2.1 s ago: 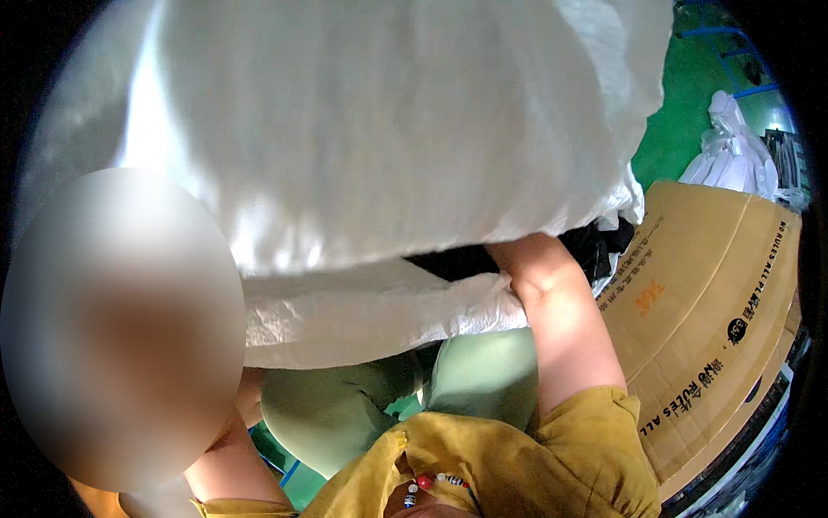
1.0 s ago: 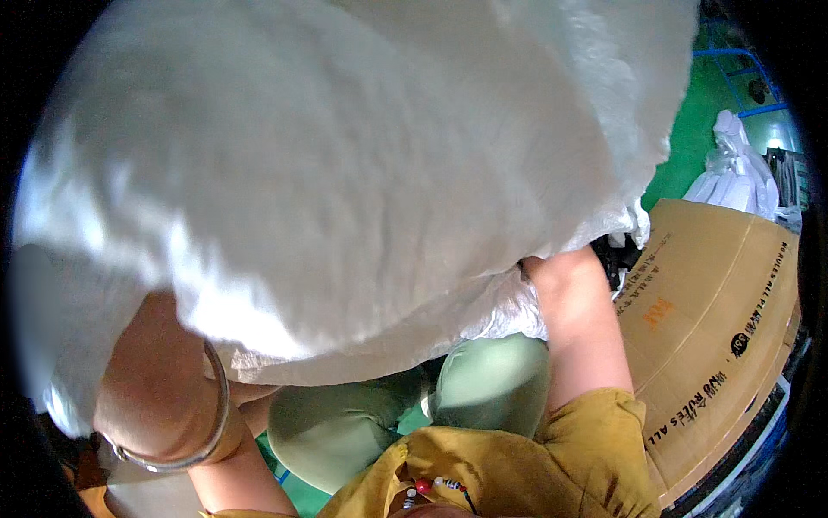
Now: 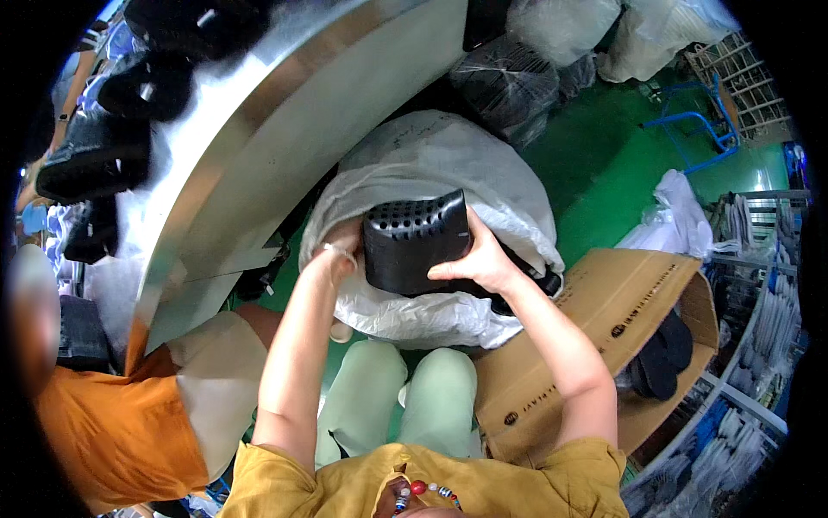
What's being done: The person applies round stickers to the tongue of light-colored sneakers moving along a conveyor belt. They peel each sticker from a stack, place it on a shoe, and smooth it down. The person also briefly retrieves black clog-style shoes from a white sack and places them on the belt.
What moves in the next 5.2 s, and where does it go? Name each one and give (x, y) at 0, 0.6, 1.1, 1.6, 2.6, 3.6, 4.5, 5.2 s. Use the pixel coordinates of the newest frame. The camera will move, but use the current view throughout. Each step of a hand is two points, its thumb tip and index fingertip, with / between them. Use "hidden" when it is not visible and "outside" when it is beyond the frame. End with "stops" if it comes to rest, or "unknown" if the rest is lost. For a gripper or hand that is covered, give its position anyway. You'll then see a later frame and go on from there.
large white woven sack: (433, 214) (433, 214) (433, 214) (433, 214) (432, 227) (420, 236) stops
stack of black perforated shoe forms: (414, 243) (135, 398) (91, 299) (83, 272) stops
left hand: (366, 196)/(380, 204) (84, 314)/(122, 309) (111, 376)/(127, 348) (143, 395)/(160, 374) (363, 184)/(360, 157) (340, 238)/(341, 219) (381, 186)/(375, 174) (390, 210)/(385, 211)
right hand: (433, 275)/(439, 205) (167, 480)/(138, 324) (110, 323)/(102, 277) (127, 333)/(120, 280) (442, 164)/(437, 153) (409, 161)/(413, 153) (425, 167)/(431, 163) (436, 194)/(424, 199)

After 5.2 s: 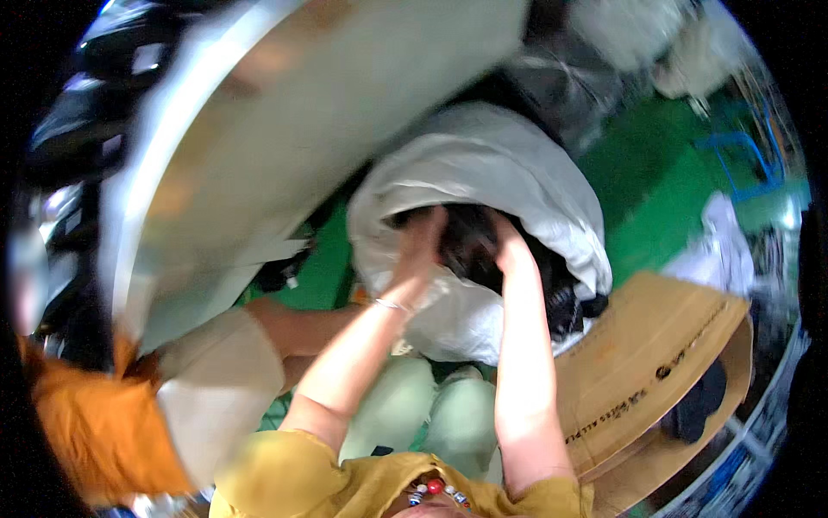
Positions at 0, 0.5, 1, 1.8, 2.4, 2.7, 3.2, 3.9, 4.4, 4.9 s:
stack of black perforated shoe forms: (77, 265) (77, 265) (77, 265) (77, 293) (41, 309) (41, 309) (41, 309) hidden hidden hidden
stack of black perforated shoe forms: (466, 240) (208, 472) (53, 341) (107, 294) (43, 321) (56, 300) (49, 292) hidden hidden hidden
short stack of black perforated shoe forms: (110, 182) (110, 182) (110, 182) (110, 182) (96, 150) (129, 138) (30, 230) hidden hidden hidden
left hand: (435, 214)/(429, 214) (124, 468)/(172, 379) (44, 354)/(68, 306) (78, 301)/(74, 301) (74, 367)/(56, 348) (93, 334)/(59, 310) unknown
right hand: (489, 199)/(474, 203) (255, 413)/(268, 330) (36, 302)/(75, 271) (91, 279)/(144, 220) (84, 216)/(99, 163) (125, 178)/(141, 160) (30, 269)/(30, 247) (203, 507)/(205, 497) (164, 474)/(169, 468) (118, 438)/(121, 436)

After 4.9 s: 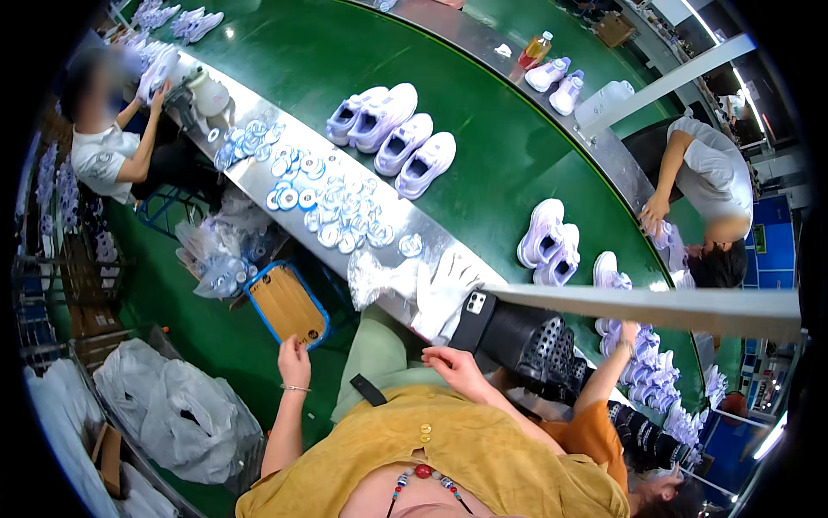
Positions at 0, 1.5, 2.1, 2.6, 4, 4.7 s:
white and lavender sneaker: (352, 117) (352, 117) (353, 100) (341, 70) (256, 46) (256, 46)
white and lavender sneaker: (383, 117) (383, 117) (380, 111) (361, 84) (268, 55) (268, 55)
white and lavender sneaker: (402, 144) (402, 144) (418, 130) (417, 129) (420, 145) (420, 145)
white and lavender sneaker: (426, 164) (426, 164) (447, 161) stops
left hand: (300, 345)/(295, 337) (328, 111)/(331, 112) (353, 136)/(360, 118) (333, 96)/(336, 85) (437, 243)/(438, 241) (452, 242)/(451, 240)
right hand: (432, 358)/(426, 352) (387, 162)/(388, 156) (397, 146)/(400, 130) (396, 163)/(409, 149) (433, 289)/(435, 283) (449, 291)/(451, 285)

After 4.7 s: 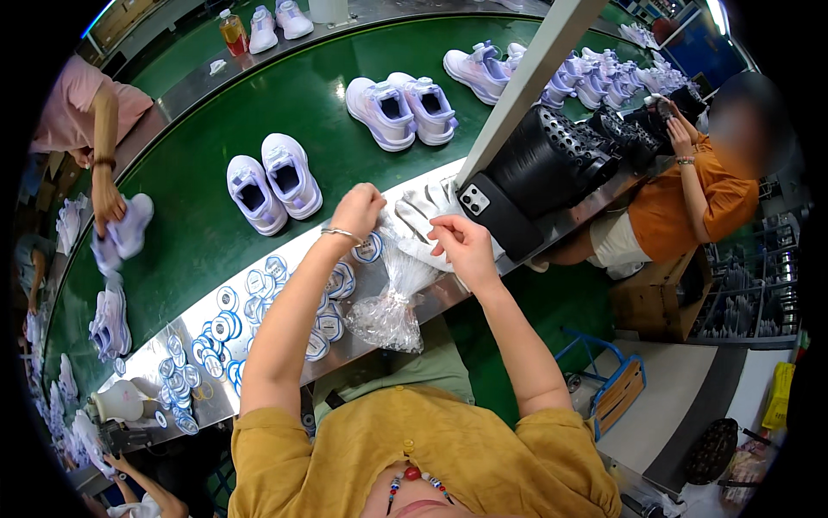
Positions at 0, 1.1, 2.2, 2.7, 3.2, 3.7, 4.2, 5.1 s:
white and lavender sneaker: (256, 194) (256, 194) (187, 216) (138, 236) (138, 236) (138, 236) (138, 236) (193, 225)
white and lavender sneaker: (291, 175) (291, 175) (291, 175) (291, 175) (291, 175) (291, 175) (291, 175) (239, 184)
round blue-rimmed tag: hidden hidden (231, 273) (223, 270) (213, 267) stops
thin clear plastic loop fastener: (428, 223) (235, 241) (241, 246) (218, 257) (214, 256) (200, 242) (194, 253) hidden
left hand: (380, 203)/(377, 204) (235, 247)/(221, 247) (232, 252)/(233, 251) (204, 256)/(206, 258) (202, 258)/(204, 260) (196, 259)/(196, 242) (196, 264)/(191, 240) (212, 270)/(196, 251)
right hand: (436, 229)/(430, 224) (250, 260)/(247, 242) (250, 243)/(254, 241) (235, 259)/(233, 250) (225, 256)/(224, 254) (203, 246)/(204, 245) (197, 258)/(201, 256) (249, 219)/(248, 201)

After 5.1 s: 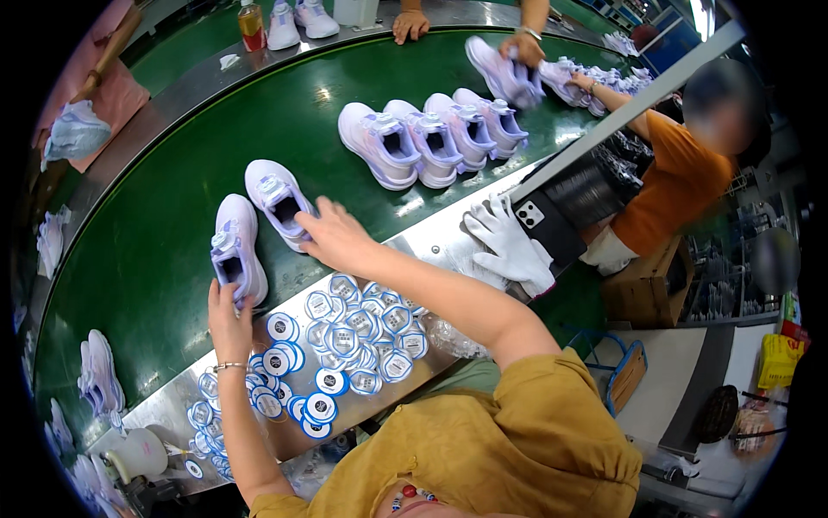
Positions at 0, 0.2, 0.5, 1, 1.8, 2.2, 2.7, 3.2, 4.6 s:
white and lavender sneaker: (238, 250) (204, 248) (177, 267) stops
white and lavender sneaker: (281, 203) (237, 230) (214, 247) stops
round blue-rimmed tag: (250, 300) (248, 299) (204, 308) stops
round blue-rimmed tag: hidden hidden hidden hidden (401, 306) (412, 298) (418, 299) (425, 300) (422, 332)
thin clear plastic loop fastener: hidden hidden hidden (454, 248) (453, 280) (421, 287) (422, 293) (428, 295) (423, 326)
left hand: (251, 301)/(230, 280) (226, 287)/(211, 279) (210, 314)/(183, 291) (474, 313)/(474, 287) (403, 309)/(396, 292) (413, 309)/(401, 289) (416, 305)/(410, 302) (424, 307)/(417, 312) (413, 330)/(411, 334)
right hand: (300, 242)/(298, 223) (260, 278)/(255, 264) (360, 222)/(350, 207) (456, 244)/(457, 244) (460, 284)/(458, 284) (425, 291)/(420, 288) (437, 297)/(436, 292) (440, 297)/(441, 296) (431, 330)/(431, 325)

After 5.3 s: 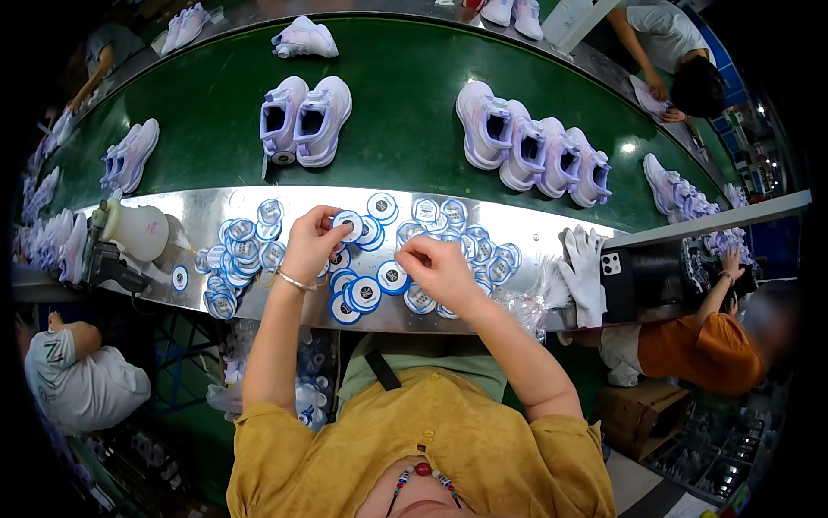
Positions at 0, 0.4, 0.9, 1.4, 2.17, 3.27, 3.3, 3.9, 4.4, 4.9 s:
white and lavender sneaker: (483, 124) (483, 124) (483, 124) (483, 124) (449, 142) (446, 131) (448, 133) (453, 114) stops
round blue-rimmed tag: (411, 263) (409, 244) (421, 229) (451, 200) (434, 184) (414, 181) (414, 180) (426, 171) (421, 173) (418, 171)
round blue tag with black center: (347, 227) (372, 221) (396, 226) (446, 197) (433, 182) (418, 188) (423, 191) (434, 173) (427, 173) (423, 171)
thin clear plastic loop fastener: (397, 254) (395, 234) (411, 216) (456, 192) (473, 170) (433, 166) (433, 166) (430, 152) (421, 149) (415, 149)
left hand: (350, 229)/(343, 223) (371, 228)/(363, 222) (382, 222)/(387, 220) (452, 194)/(451, 193) (448, 176)/(436, 160) (413, 159)/(408, 158) (411, 154)/(407, 153) (422, 158)/(425, 144) (418, 160)/(414, 140) (411, 160)/(405, 140)
right hand: (400, 257)/(406, 260) (401, 235)/(407, 239) (415, 226)/(416, 226) (456, 204)/(455, 201) (488, 179)/(490, 178) (454, 177)/(452, 171) (458, 177)/(455, 171) (441, 157)/(438, 151) (431, 156)/(431, 149) (426, 155)/(427, 149)

